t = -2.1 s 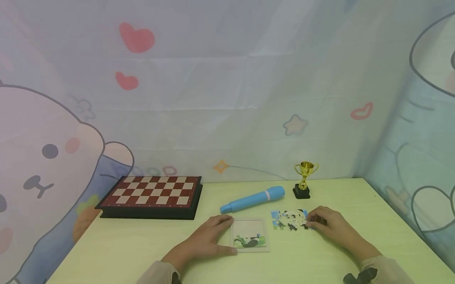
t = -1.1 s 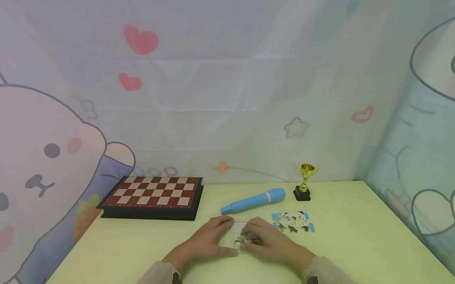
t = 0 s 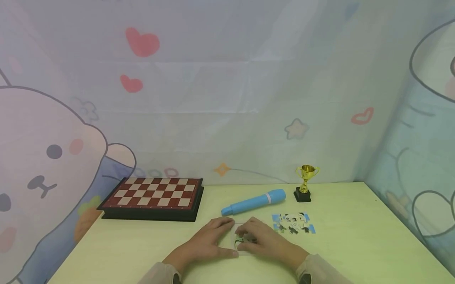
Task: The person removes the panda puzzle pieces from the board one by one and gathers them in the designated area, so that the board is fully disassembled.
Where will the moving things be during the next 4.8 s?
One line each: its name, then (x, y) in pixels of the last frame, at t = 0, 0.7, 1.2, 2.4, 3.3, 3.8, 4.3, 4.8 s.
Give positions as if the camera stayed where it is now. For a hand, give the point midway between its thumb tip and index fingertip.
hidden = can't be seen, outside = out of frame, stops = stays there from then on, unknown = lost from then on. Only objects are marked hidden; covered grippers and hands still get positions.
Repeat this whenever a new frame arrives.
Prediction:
panda puzzle piece with green leaves: (240, 242) (240, 245) (253, 237) (282, 241) stops
right hand: (235, 234) (236, 233) (250, 228) (274, 231) (273, 230) (256, 234) (242, 232) (243, 234)

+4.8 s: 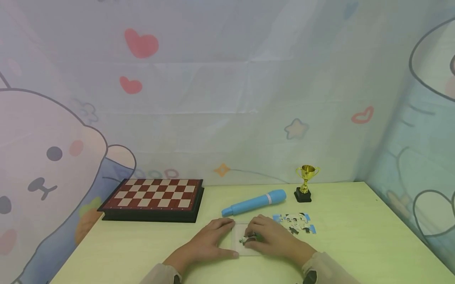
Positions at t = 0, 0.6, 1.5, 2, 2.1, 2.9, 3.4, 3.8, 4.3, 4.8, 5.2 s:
panda puzzle piece with dark patch: (246, 241) (246, 240) (247, 242) (248, 241) (252, 240) (300, 241) (300, 243) (297, 243) hidden hidden hidden
right hand: (244, 235) (244, 234) (243, 234) (247, 232) (250, 231) (294, 231) (293, 233) (287, 231) (263, 234) (250, 229) (250, 231)

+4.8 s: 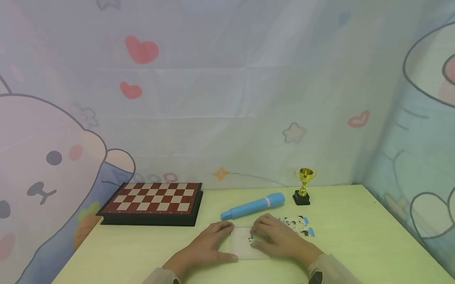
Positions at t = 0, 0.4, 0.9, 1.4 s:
green, black and white puzzle piece: (252, 239) (254, 240) (254, 240) (269, 238)
right hand: (249, 232) (249, 234) (250, 234) (261, 229)

